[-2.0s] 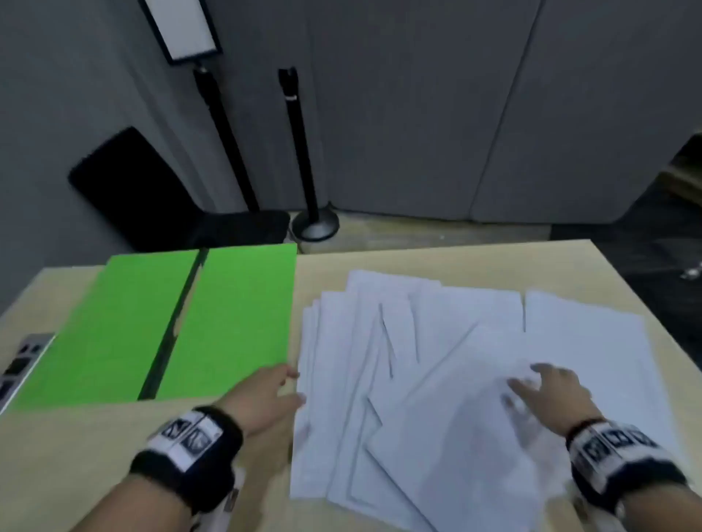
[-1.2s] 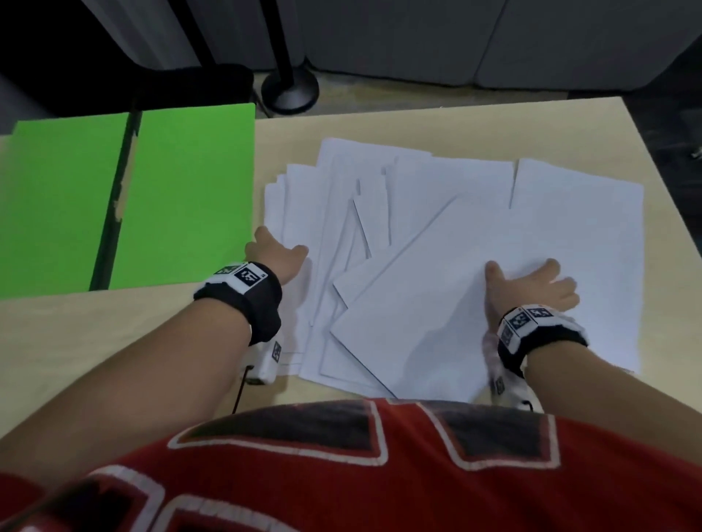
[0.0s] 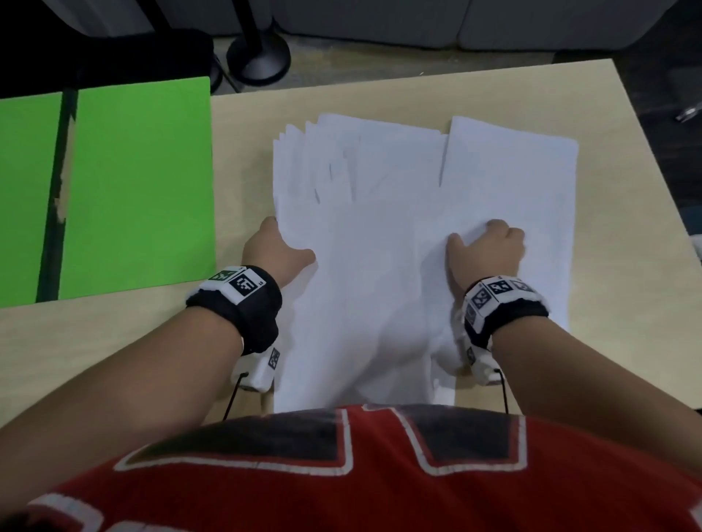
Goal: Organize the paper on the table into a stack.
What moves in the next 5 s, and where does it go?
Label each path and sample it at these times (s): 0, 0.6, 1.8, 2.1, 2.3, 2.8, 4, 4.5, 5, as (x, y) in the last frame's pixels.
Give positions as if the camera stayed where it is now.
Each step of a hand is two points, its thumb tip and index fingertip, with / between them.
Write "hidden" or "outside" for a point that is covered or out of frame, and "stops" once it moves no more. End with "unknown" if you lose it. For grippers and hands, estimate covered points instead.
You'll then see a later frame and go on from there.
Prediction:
white paper sheets: (411, 252) (399, 249) (344, 255) (313, 172) (305, 82) (305, 79) (315, 148) (300, 145) (294, 115)
left hand: (311, 250)/(285, 233) (298, 257)/(284, 246) (303, 269)/(298, 254) (268, 204)/(267, 182) (244, 152)/(247, 164) (219, 157)/(192, 110) (234, 163)/(210, 110) (217, 147)/(213, 136) (192, 92)/(159, 44)
right hand: (458, 234)/(490, 228) (493, 231)/(550, 250) (382, 264)/(385, 245) (381, 193)/(384, 162) (387, 145)/(419, 102) (387, 129)/(450, 77) (388, 116)/(430, 64) (402, 95)/(389, 88) (392, 103)/(419, 43)

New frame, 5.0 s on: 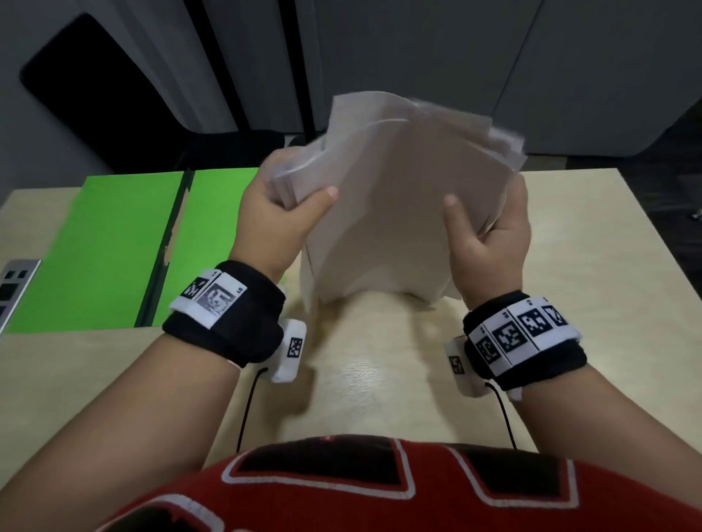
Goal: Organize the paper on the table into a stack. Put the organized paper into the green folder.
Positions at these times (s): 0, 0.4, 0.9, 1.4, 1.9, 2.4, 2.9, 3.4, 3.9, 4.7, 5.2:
white paper sheets: (389, 200) (389, 197) (377, 202) (387, 190) (380, 206) (376, 219) (376, 207) (383, 192) (376, 216) (374, 229) (368, 241)
left hand: (335, 184)/(321, 158) (334, 114)/(326, 100) (269, 132)/(264, 136) (330, 165)/(304, 140) (315, 190)/(303, 167) (330, 225)/(313, 192) (337, 217)/(334, 208) (322, 199)/(326, 188) (304, 203)/(322, 189) (259, 243)/(250, 242) (315, 263)/(299, 243)
right hand: (458, 197)/(481, 165) (444, 206)/(467, 170) (440, 199)/(456, 169) (453, 184)/(458, 176) (448, 202)/(473, 179) (430, 215)/(452, 189) (419, 217)/(414, 207) (434, 196)/(434, 187) (442, 198)/(505, 151) (469, 213)/(470, 209) (430, 268)/(438, 249)

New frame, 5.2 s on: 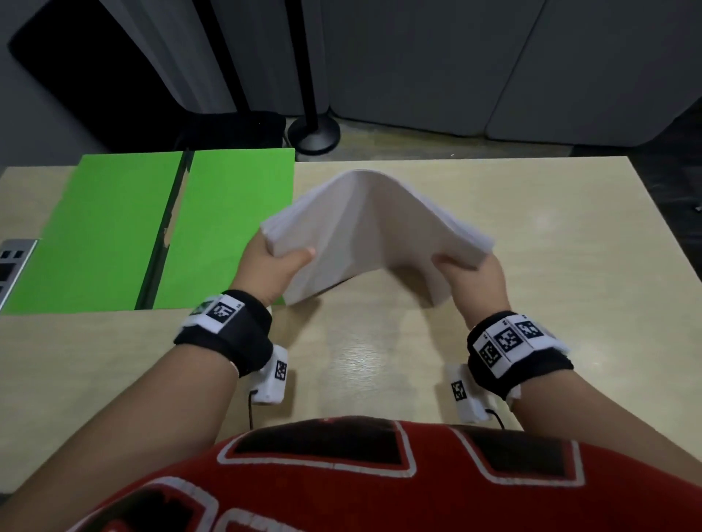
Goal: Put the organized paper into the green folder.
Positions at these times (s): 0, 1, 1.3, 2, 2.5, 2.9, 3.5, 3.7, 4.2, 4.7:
white paper sheets: (375, 225) (384, 215) (373, 215) (389, 222) (384, 215) (376, 218) (391, 195) (392, 194) (376, 207) (390, 206)
left hand: (321, 246)/(304, 226) (305, 238)/(300, 226) (323, 256)/(308, 236) (301, 210)/(317, 201) (311, 194)/(305, 183) (306, 148)/(309, 129) (343, 164)/(349, 125) (334, 158)/(346, 120) (301, 126)/(325, 119) (355, 224)/(328, 161)
right hand: (437, 254)/(447, 234) (443, 237)/(441, 243) (433, 248)/(439, 242) (455, 217)/(523, 181) (449, 193)/(443, 208) (460, 171)/(467, 156) (468, 156)/(466, 126) (467, 158)/(463, 123) (459, 152)/(461, 113) (462, 175)/(486, 148)

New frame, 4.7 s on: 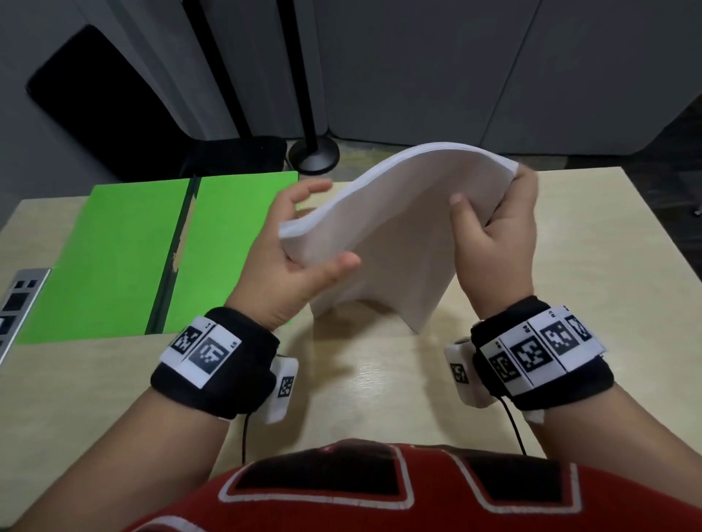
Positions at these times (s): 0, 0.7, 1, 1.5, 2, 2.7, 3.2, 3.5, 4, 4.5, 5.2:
white paper sheets: (395, 228) (379, 224) (364, 225) (360, 220) (368, 214) (354, 247) (374, 219) (379, 236) (386, 219) (383, 225) (367, 246)
left hand: (363, 248)/(334, 188) (333, 249)/(339, 237) (322, 245)/(321, 224) (327, 258)/(325, 247) (328, 281)/(325, 275) (280, 242)/(289, 249) (277, 208)/(269, 202) (293, 229)/(294, 213) (300, 247)/(294, 244) (316, 263)/(300, 249) (287, 261)/(254, 225)
right hand: (462, 195)/(483, 170) (418, 239)/(412, 235) (415, 237)/(412, 226) (399, 248)/(393, 238) (401, 261)/(397, 256) (428, 225)/(432, 232) (442, 221)/(443, 220) (449, 241)/(452, 239) (467, 235)/(474, 226) (445, 251)/(452, 245) (450, 254)/(450, 259)

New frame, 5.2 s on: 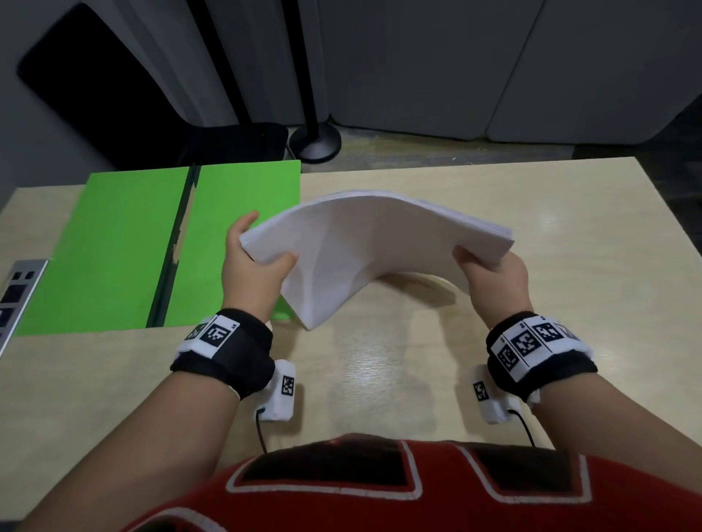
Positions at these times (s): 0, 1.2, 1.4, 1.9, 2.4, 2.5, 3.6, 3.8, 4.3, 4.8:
white paper sheets: (375, 239) (382, 190) (376, 213) (375, 220) (288, 226) (268, 233) (251, 280) (255, 305) (258, 308) (261, 309)
left hand: (292, 254)/(257, 216) (304, 221)/(307, 200) (323, 258)/(326, 244) (322, 268)/(323, 253) (238, 268)/(237, 254) (209, 266)/(210, 256) (147, 407)/(170, 377) (147, 405)/(166, 375) (166, 389)/(190, 356) (167, 386)/(191, 355)
right hand: (461, 248)/(461, 253) (460, 186)/(468, 168) (440, 223)/(442, 201) (420, 256)/(414, 253) (328, 264)/(320, 259) (305, 265)/(292, 265) (277, 292)/(278, 284) (283, 312)/(280, 310) (289, 316)/(298, 305) (304, 318)/(320, 307)

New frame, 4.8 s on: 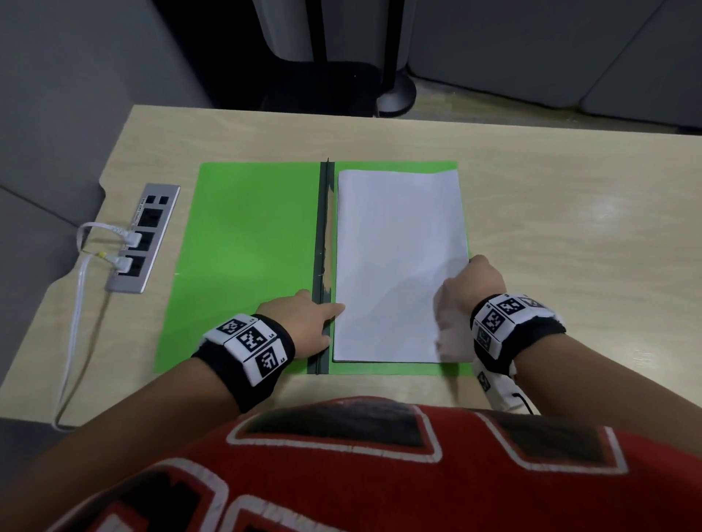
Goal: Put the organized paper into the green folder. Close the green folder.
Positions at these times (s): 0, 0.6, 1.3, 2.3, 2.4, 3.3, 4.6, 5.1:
green folder: (322, 265) (322, 265) (324, 267) (337, 301) (342, 316) (406, 270) (403, 274) (430, 278)
left hand: (332, 332)/(345, 304) (302, 294)/(300, 267) (227, 286)/(188, 253) (364, 217)/(327, 153) (423, 237)/(383, 160) (342, 292)/(320, 277) (338, 296)/(325, 276) (359, 309)/(363, 283)
right hand: (461, 281)/(473, 272) (461, 288)/(470, 263) (450, 289)/(471, 258) (475, 276)/(479, 285) (483, 275)/(483, 290) (466, 289)/(483, 314) (461, 286)/(479, 297) (497, 303)/(496, 302)

